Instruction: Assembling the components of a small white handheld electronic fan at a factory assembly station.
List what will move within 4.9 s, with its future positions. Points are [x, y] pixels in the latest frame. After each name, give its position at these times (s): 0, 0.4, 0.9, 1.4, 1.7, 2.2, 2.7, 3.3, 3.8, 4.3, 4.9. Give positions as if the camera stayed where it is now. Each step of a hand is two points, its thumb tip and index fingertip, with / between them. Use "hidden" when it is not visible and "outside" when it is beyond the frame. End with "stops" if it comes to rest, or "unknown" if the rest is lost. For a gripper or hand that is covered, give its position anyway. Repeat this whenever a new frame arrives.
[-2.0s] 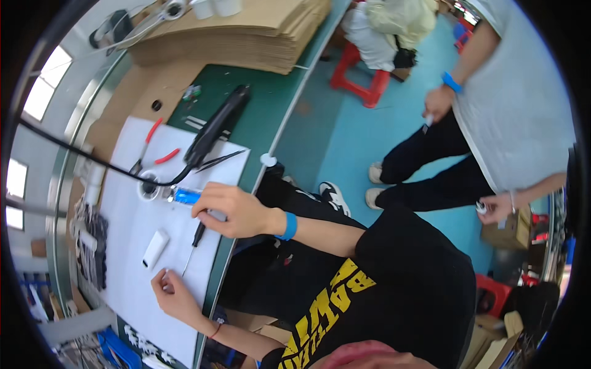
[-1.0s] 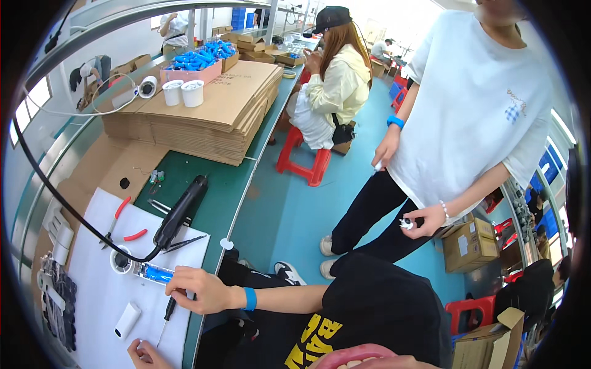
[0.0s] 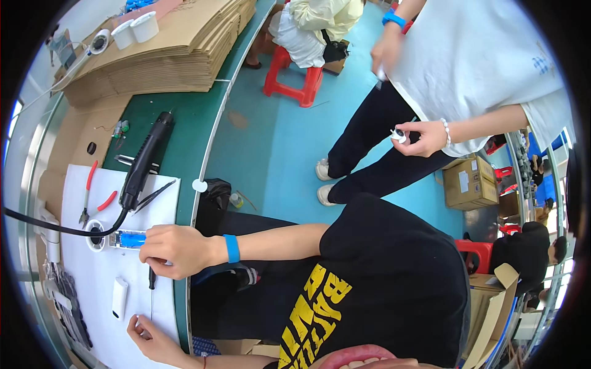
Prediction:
left hand: [138, 318]/[134, 318] [142, 319]/[139, 320] [148, 319]/[143, 319] [150, 316]/[143, 316] [149, 317]/[143, 318] [145, 324]/[142, 323] [146, 325]/[143, 326] [149, 328]/[147, 326] [148, 324]/[141, 322] [141, 328]/[141, 328] [143, 330]/[139, 323]
right hand: [153, 261]/[151, 262] [156, 259]/[151, 259] [163, 253]/[156, 254] [166, 248]/[159, 251] [167, 250]/[159, 253] [159, 259]/[152, 262] [158, 261]/[153, 262] [160, 260]/[156, 261] [156, 260]/[155, 260] [399, 164]/[386, 187] [249, 243]/[268, 240]

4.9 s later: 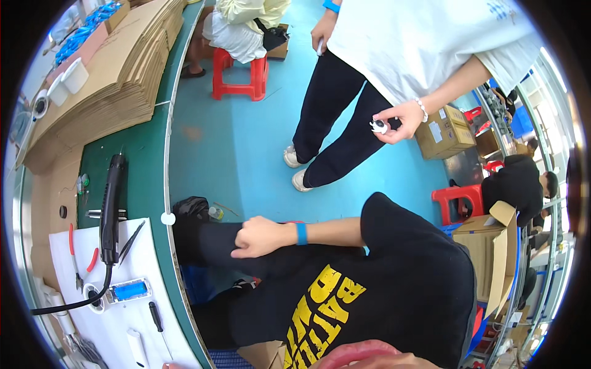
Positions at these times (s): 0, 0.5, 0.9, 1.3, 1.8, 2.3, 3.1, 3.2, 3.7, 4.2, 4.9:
white handheld fan body with blue battery: [111, 294] [111, 294] [111, 294] [111, 294] [111, 294] [111, 294] [111, 294] [111, 294] [111, 294] [111, 294] outside
left hand: outside/[164, 364] [172, 366]/[168, 365] outside/[176, 368] [172, 356]/[172, 355] [175, 364]/[177, 364] [172, 367]/[173, 366] [164, 365]/[166, 361] [163, 366]/[163, 361] [153, 340]/[153, 329] [107, 300]/[82, 294] outside
right hand: [237, 255]/[254, 246] [216, 282]/[232, 269] [212, 278]/[232, 266] [216, 268]/[237, 251] [204, 284]/[214, 272] [158, 330]/[146, 335] [150, 338]/[135, 351] [165, 351]/[150, 364] [161, 326]/[150, 330] [146, 289]/[140, 290] [118, 308]/[115, 310]

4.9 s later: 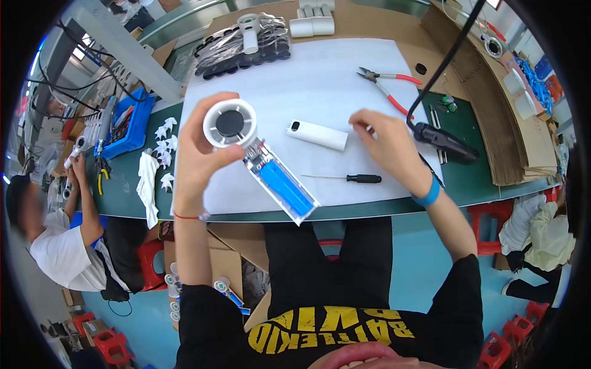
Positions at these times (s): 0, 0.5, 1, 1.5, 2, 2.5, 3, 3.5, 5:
white handheld fan body with blue battery: [256, 155] [320, 166] [365, 137] [350, 124] [348, 121] [343, 117] [346, 127] [343, 122] [346, 128]
left hand: [252, 149]/[239, 96] [316, 173]/[301, 96] [363, 141]/[366, 70] [340, 118]/[336, 61] [345, 118]/[338, 66] [336, 113]/[332, 67] [338, 122]/[339, 74] [334, 116]/[333, 80] [340, 125]/[338, 68]
right hand: [364, 126]/[360, 120] [346, 148]/[308, 183] [381, 129]/[352, 152] [363, 123]/[348, 129] [352, 115]/[355, 109] [351, 120]/[348, 105] [351, 118]/[353, 110] [348, 112]/[348, 108] [349, 129]/[347, 118]

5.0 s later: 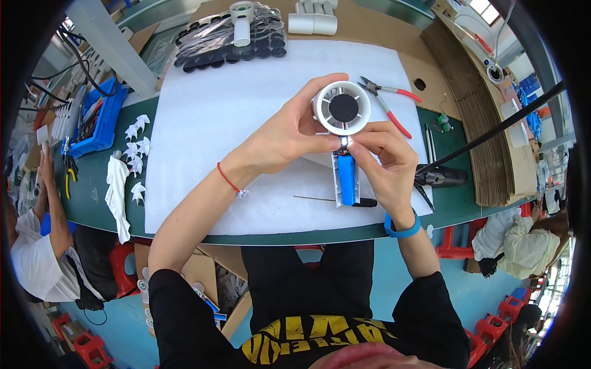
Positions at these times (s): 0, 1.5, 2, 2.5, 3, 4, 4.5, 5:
white handheld fan body with blue battery: [344, 145] [547, 290] [450, 194] [415, 176] [395, 163] [415, 156] [504, 283] [484, 228]
left hand: [345, 147]/[346, 79] [342, 162]/[345, 143] [336, 171]/[339, 143] [339, 166]/[340, 143] [337, 165]/[335, 141] [344, 162]/[337, 142] [336, 108]/[332, 102] [315, 94]/[313, 103]
right hand: [350, 149]/[349, 136] [509, 246]/[481, 235] [491, 209]/[418, 208] [459, 170]/[393, 190] [431, 139]/[390, 174] [453, 197]/[440, 219] [453, 218]/[473, 221] [474, 353]/[492, 345]

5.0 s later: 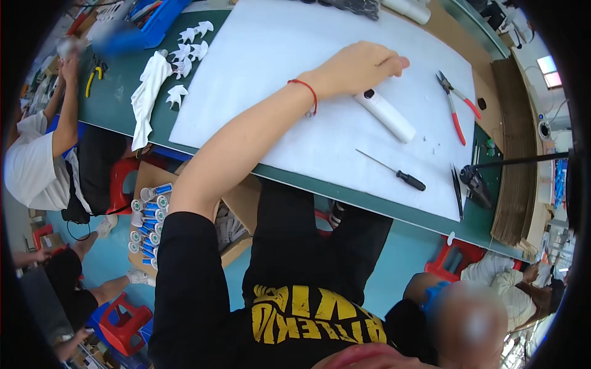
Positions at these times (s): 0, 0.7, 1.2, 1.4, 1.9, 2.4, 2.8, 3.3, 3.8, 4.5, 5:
white handheld fan body with blue battery: [503, 251] [485, 182] [460, 360] [523, 307] [414, 158] [278, 128] [295, 110] [308, 138] [293, 148] [265, 148] [304, 161]
left hand: [400, 65]/[390, 72] [398, 66]/[387, 75] [404, 64]/[391, 71] [392, 58]/[382, 66] [430, 70]/[441, 90] [277, 121]/[277, 80] [305, 113]/[281, 73] [297, 140]/[292, 94] [288, 148]/[284, 102] [253, 146]/[253, 93] [304, 159]/[301, 106]
right hand: [457, 367]/[473, 365] [470, 341]/[473, 332] [486, 328]/[462, 339] [496, 299]/[483, 306] [449, 146]/[394, 168] [328, 188]/[320, 191] [335, 169]/[343, 142] [216, 168]/[207, 148] [324, 193]/[317, 183] [280, 215]/[273, 199] [346, 235]/[355, 208]

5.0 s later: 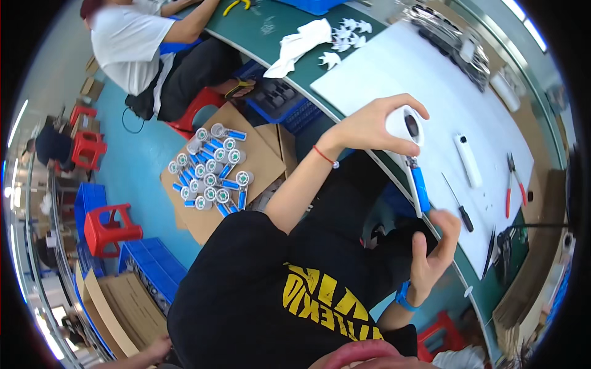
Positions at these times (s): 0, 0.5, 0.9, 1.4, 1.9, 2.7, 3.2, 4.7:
left hand: [414, 156]/[425, 121] [414, 158]/[425, 120] [421, 156]/[428, 117] [375, 161]/[377, 138] [393, 178]/[407, 156] [338, 152]/[336, 138] [335, 162]/[337, 160] [324, 164]/[321, 159]
right hand: [410, 233]/[429, 213] [412, 192]/[427, 169] [420, 187]/[430, 165] [422, 185]/[434, 162] [408, 183]/[431, 157] [412, 183]/[434, 159] [408, 180]/[427, 159] [409, 175]/[427, 156]

